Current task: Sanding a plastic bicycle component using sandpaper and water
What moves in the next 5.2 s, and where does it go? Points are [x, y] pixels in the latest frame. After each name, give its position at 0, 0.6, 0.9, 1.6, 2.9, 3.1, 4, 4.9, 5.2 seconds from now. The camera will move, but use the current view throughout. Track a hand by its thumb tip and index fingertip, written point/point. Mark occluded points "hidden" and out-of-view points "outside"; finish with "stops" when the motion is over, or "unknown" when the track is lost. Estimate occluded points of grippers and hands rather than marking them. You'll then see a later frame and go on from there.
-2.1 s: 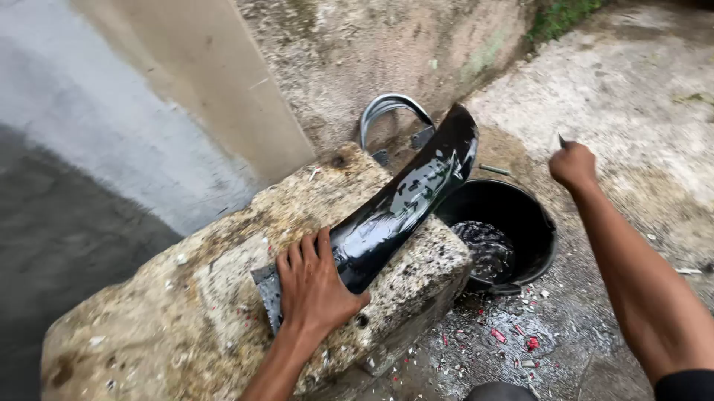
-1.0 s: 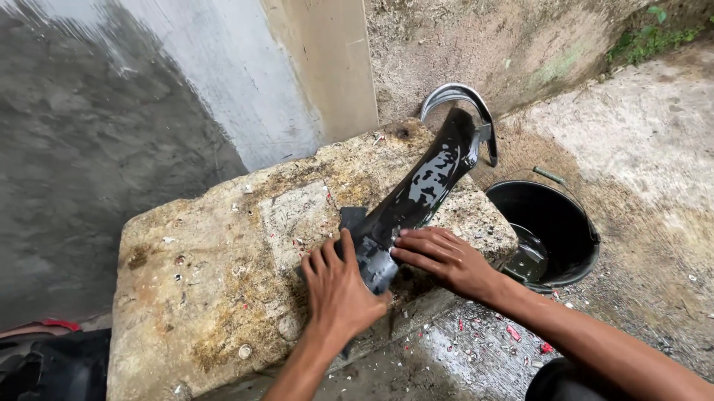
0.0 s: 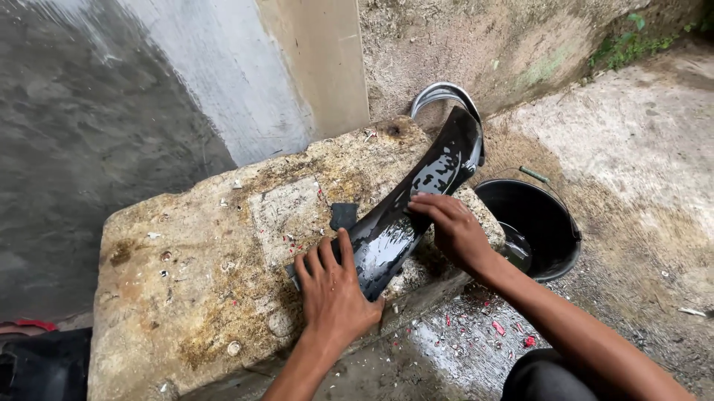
long black plastic panel: [408, 211] [411, 210] [411, 208] [414, 207] [415, 211] [410, 216] [438, 221] [421, 231] [414, 223]
folded dark sandpaper piece: hidden hidden hidden hidden [442, 194] [422, 228] hidden hidden hidden
left hand: [383, 300]/[339, 232] [381, 298]/[343, 227] [378, 296]/[341, 224] [376, 300]/[344, 226] [396, 290]/[349, 227] [404, 284]/[356, 228] [402, 259]/[374, 260] [397, 246]/[379, 256] [394, 241]/[375, 254]
right hand: [440, 212]/[410, 205] [413, 258]/[390, 255] [403, 259]/[389, 248] [422, 226]/[405, 220] [456, 187]/[450, 176] [438, 230]/[433, 209] [402, 293]/[418, 259] [422, 252]/[437, 229] [399, 277]/[406, 254]

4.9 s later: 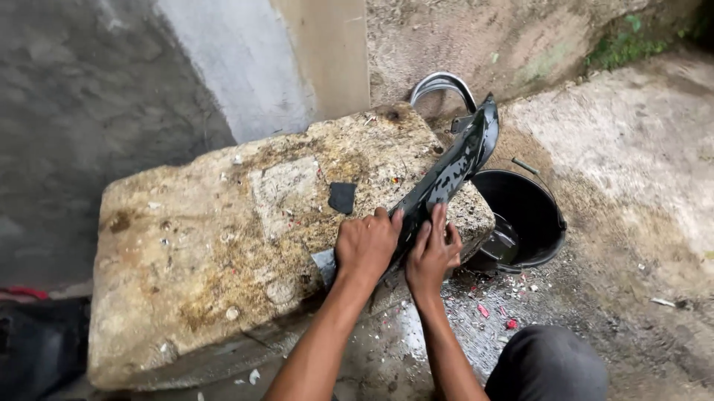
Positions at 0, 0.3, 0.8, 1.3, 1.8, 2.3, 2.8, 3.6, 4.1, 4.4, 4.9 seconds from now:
folded dark sandpaper piece: hidden hidden hidden [425, 238] [421, 243] [427, 247] [434, 245] [425, 252] [444, 226] [429, 248] [442, 224]
right hand: [423, 224]/[436, 202] [401, 248]/[408, 226] [405, 235]/[412, 219] [407, 243]/[434, 216] [411, 231]/[419, 233] [415, 238]/[421, 252] [422, 232]/[429, 243] [417, 235]/[424, 244] [432, 213]/[438, 223] [418, 238]/[425, 247] [429, 213]/[437, 221]

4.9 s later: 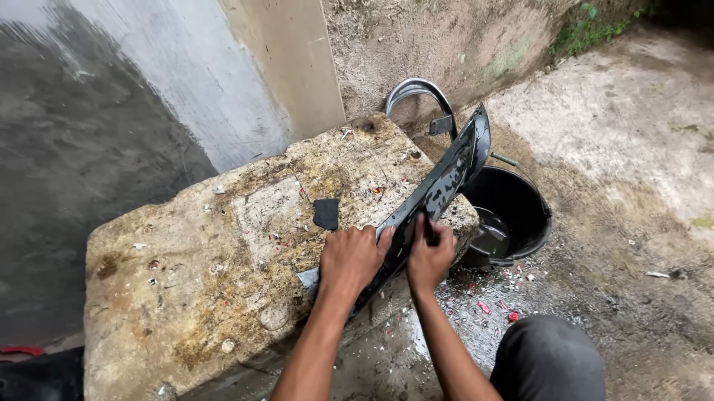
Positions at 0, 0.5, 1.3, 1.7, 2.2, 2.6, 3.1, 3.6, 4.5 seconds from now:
folded dark sandpaper piece: [430, 231] [434, 223] [435, 217] [435, 221] [432, 230] [433, 230] [418, 255] [417, 255] [431, 235]
right hand: [416, 220]/[425, 228] [421, 210]/[427, 221] [423, 203]/[429, 214] [424, 209]/[429, 219] [422, 217]/[427, 225] [421, 217]/[426, 226] [407, 243]/[411, 250] [408, 242]/[412, 249] [418, 221]/[425, 231]

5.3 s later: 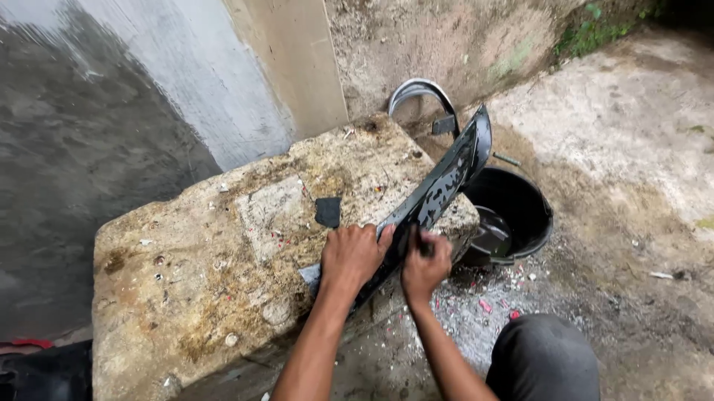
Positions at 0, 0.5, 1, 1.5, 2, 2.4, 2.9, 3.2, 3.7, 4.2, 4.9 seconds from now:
folded dark sandpaper piece: [423, 243] [433, 224] [429, 221] [424, 246] [413, 263] [416, 258] [416, 254] [423, 245] [418, 255] [428, 240] [420, 256]
right hand: [411, 229]/[419, 237] [421, 211]/[426, 220] [417, 208]/[424, 216] [412, 229]/[417, 236] [404, 252]/[407, 259] [407, 246]/[410, 252] [406, 239]/[410, 248] [410, 231]/[416, 239] [407, 240]/[411, 247] [414, 225]/[420, 231] [407, 241]/[411, 248]

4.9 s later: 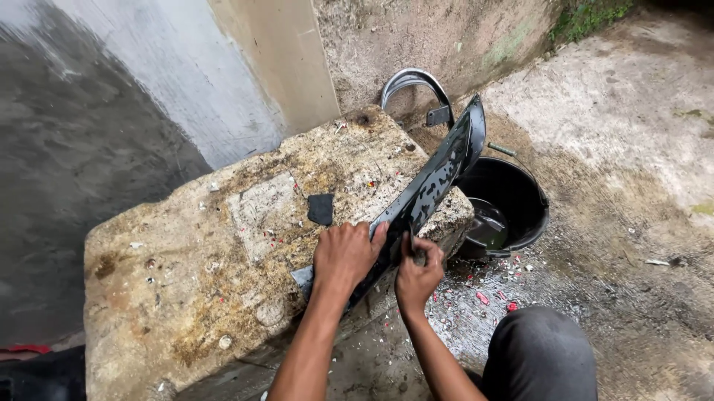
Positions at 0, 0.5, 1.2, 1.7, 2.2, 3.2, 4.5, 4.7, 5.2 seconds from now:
folded dark sandpaper piece: [415, 251] [418, 246] [416, 249] [412, 251] [423, 236] [424, 239] [416, 252] [430, 230] [429, 230]
right hand: [402, 235]/[406, 242] [404, 231]/[409, 237] [406, 233]/[408, 240] [401, 239]/[405, 245] [409, 221]/[415, 230] [411, 226]/[417, 232] [406, 239]/[411, 246] [419, 218]/[424, 226] [420, 215]/[423, 222]

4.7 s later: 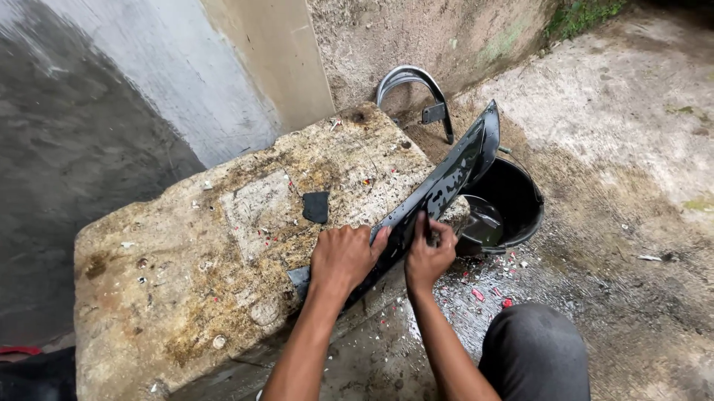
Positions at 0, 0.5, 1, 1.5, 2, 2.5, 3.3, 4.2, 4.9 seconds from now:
folded dark sandpaper piece: [428, 228] [428, 228] [420, 241] [414, 253] [424, 236] [426, 225] [428, 228] [431, 226] [411, 252]
right hand: [417, 217]/[422, 225] [418, 213]/[422, 221] [409, 229]/[414, 236] [404, 242]/[408, 247] [409, 223]/[415, 230] [415, 210]/[420, 218] [417, 214]/[422, 224] [419, 209]/[423, 219] [401, 239]/[406, 244]

